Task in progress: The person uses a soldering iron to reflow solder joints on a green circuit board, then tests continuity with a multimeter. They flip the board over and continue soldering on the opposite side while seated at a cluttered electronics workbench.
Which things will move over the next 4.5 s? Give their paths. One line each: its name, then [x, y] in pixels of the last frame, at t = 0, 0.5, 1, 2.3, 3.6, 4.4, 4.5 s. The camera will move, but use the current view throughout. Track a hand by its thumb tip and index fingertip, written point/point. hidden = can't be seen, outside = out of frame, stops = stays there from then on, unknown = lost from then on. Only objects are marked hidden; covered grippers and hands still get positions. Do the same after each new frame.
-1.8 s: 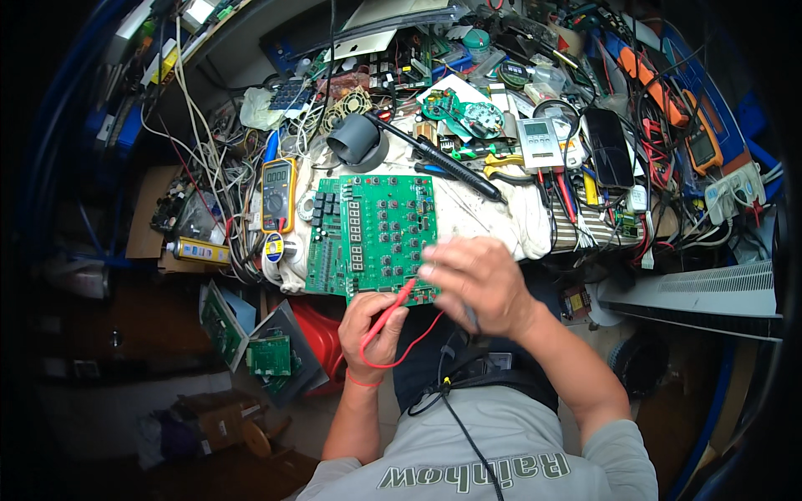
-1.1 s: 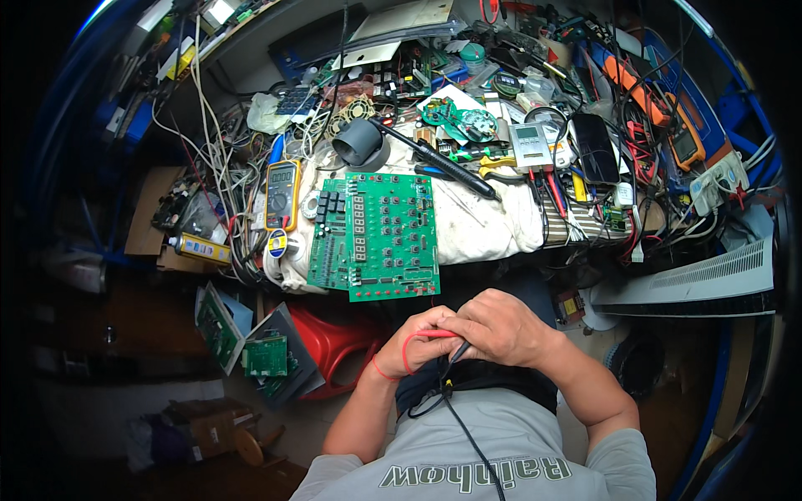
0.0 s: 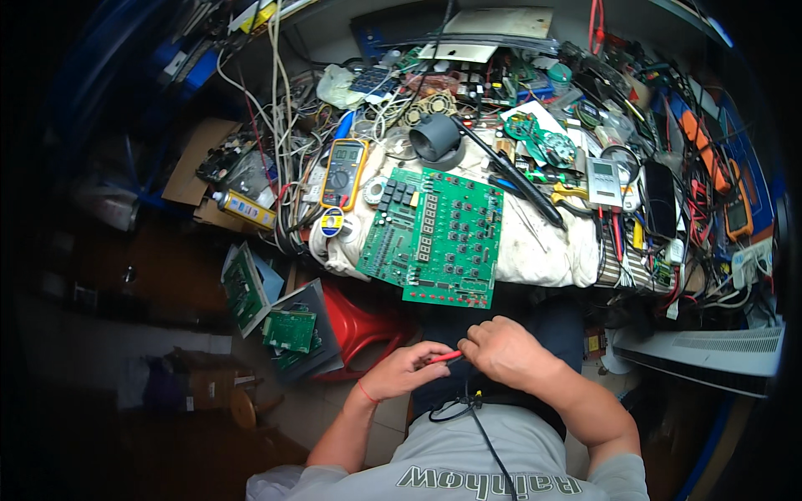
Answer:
red and black multimeter probes: [451, 356] [312, 234] [380, 179] [369, 185] hidden hidden hidden
left hand: [441, 368]/[448, 355] [313, 250]/[304, 254] [384, 183]/[372, 183] [309, 160]/[316, 147] [448, 250]/[447, 240] [486, 221]/[485, 213] [485, 222]/[485, 213]
right hand: [470, 356]/[466, 345] [523, 341]/[523, 317] [547, 360]/[548, 347] [531, 285]/[535, 273] [636, 90]/[630, 88] [543, 244]/[544, 229] [542, 245]/[543, 231]

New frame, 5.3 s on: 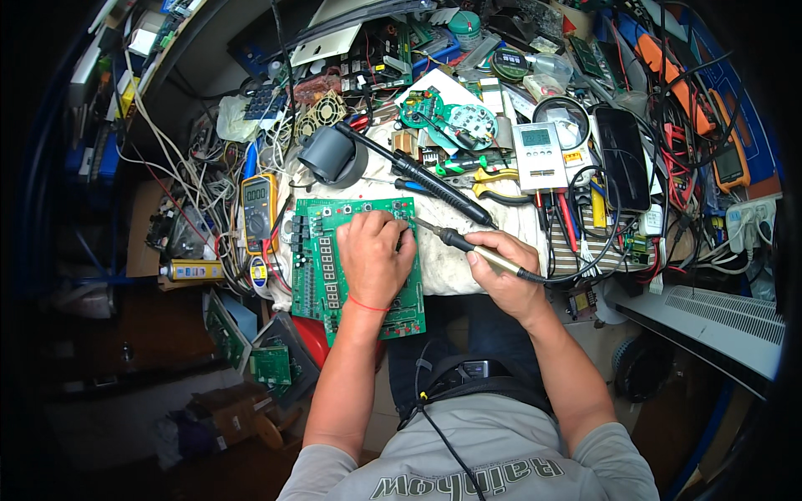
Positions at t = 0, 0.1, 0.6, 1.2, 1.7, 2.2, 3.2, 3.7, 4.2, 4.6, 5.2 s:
soldering iron: [481, 252] [481, 252] [479, 252] [486, 247] [482, 245] [481, 244] [481, 238] [485, 236] [512, 235] [493, 258] [478, 281]
tiny electronic component: hidden hidden hidden hidden hidden hidden hidden hidden [434, 263] [445, 267] [452, 284]
left hand: [407, 234]/[405, 227] [407, 233]/[405, 227] [407, 233]/[405, 228] [405, 237]/[406, 230] [400, 236]/[400, 229] [398, 234]/[399, 228] [400, 235]/[401, 228] [391, 235]/[392, 228] [432, 270]/[433, 262] [442, 272]/[444, 264] [450, 286]/[448, 280]
right hand: [469, 257]/[469, 237] [469, 258]/[467, 238] [469, 258]/[467, 238] [478, 255]/[477, 237] [474, 252]/[470, 235] [472, 250]/[468, 235] [474, 243]/[466, 229] [483, 240]/[474, 226] [509, 240]/[501, 221] [469, 274]/[471, 258] [463, 290]/[460, 283]

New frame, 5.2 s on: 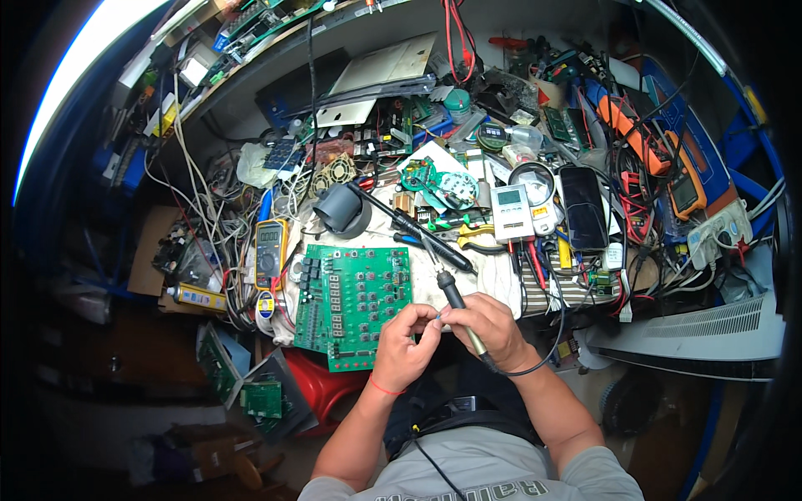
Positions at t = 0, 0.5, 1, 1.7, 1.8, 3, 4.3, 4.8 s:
soldering iron: [461, 313] [454, 320] [471, 292] [482, 294] [482, 294] [483, 297] [461, 299] [475, 288]
tiny electronic component: [440, 318] [436, 328] [381, 267] [226, 92] [224, 88] hidden hidden hidden
left hand: [438, 321]/[436, 317] [433, 333]/[437, 326] [375, 276]/[377, 263] [228, 97]/[222, 94] [224, 90]/[218, 90] [225, 78]/[220, 67] [354, 325]/[350, 314] [397, 279]/[391, 233]
right hand: [449, 323]/[446, 313] [453, 339]/[440, 329] [461, 313]/[459, 307] [473, 308]/[466, 300] [473, 308]/[467, 299] [474, 308]/[469, 301] [451, 301]/[449, 286] [462, 291]/[465, 272]

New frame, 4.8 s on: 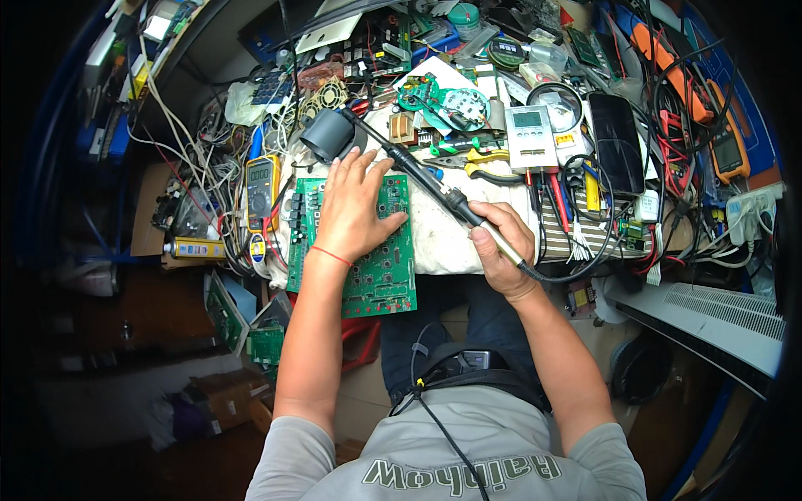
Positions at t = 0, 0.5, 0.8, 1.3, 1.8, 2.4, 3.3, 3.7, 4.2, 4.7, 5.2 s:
soldering iron: [485, 225] [482, 228] [480, 229] [479, 229] [480, 230] [611, 88] hidden hidden hidden hidden hidden
green circuit board with digit displays and buttons: [365, 243] [365, 243] [365, 243] [365, 243] [365, 243] [368, 249] [389, 258] [388, 260] [386, 257] [382, 254] [381, 252]
left hand: [396, 212]/[388, 161] [396, 213]/[388, 175] [396, 210]/[389, 174] [395, 207]/[388, 175] [392, 206]/[386, 175] [313, 277]/[298, 258] [356, 298]/[346, 269] [361, 306]/[346, 276] [362, 305]/[346, 276] [360, 300]/[344, 272] [356, 295]/[345, 269]
right hand: [469, 229]/[473, 206] [467, 235]/[473, 208] [465, 237]/[472, 209] [465, 239]/[473, 209] [464, 238]/[471, 210] [592, 91]/[597, 76] [518, 12]/[510, 26] [425, 212]/[427, 207] [422, 214]/[425, 208] [418, 211]/[420, 203] [417, 210]/[417, 204]

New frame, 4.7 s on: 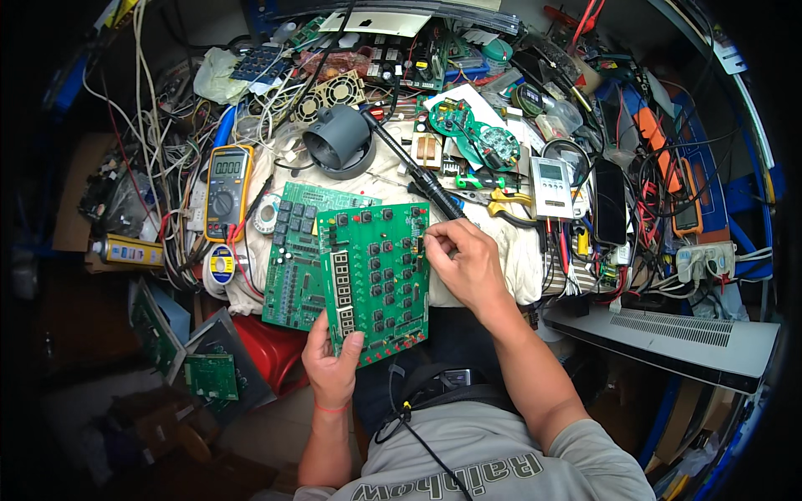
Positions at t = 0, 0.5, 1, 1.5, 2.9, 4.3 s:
left hand: [360, 335]/[336, 301] [355, 328]/[335, 297] [347, 325]/[331, 295] [341, 323]/[325, 292] [366, 332]/[342, 299] [365, 330]/[339, 296]

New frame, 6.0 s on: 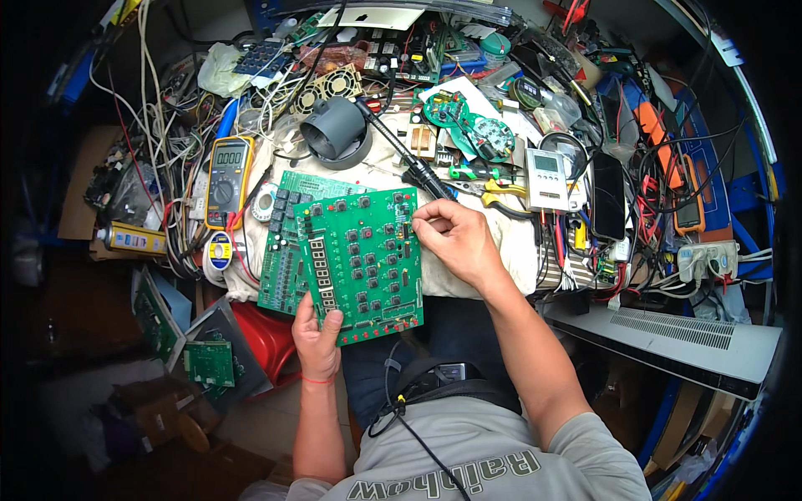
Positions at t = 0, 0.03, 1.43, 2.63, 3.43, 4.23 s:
green circuit board with digit displays and buttons: [363, 264] [363, 264] [368, 266] [366, 266] [373, 265] [455, 249]
left hand: [337, 311]/[325, 281] [338, 311]/[325, 281] [346, 315]/[329, 285] [344, 313]/[330, 284] [356, 323]/[335, 278] [470, 300]/[464, 269]
right hand: [416, 224]/[416, 218] [416, 224]/[416, 218] [421, 213]/[424, 201] [415, 212]/[418, 209] [424, 254]/[420, 233] [488, 259]/[484, 235]

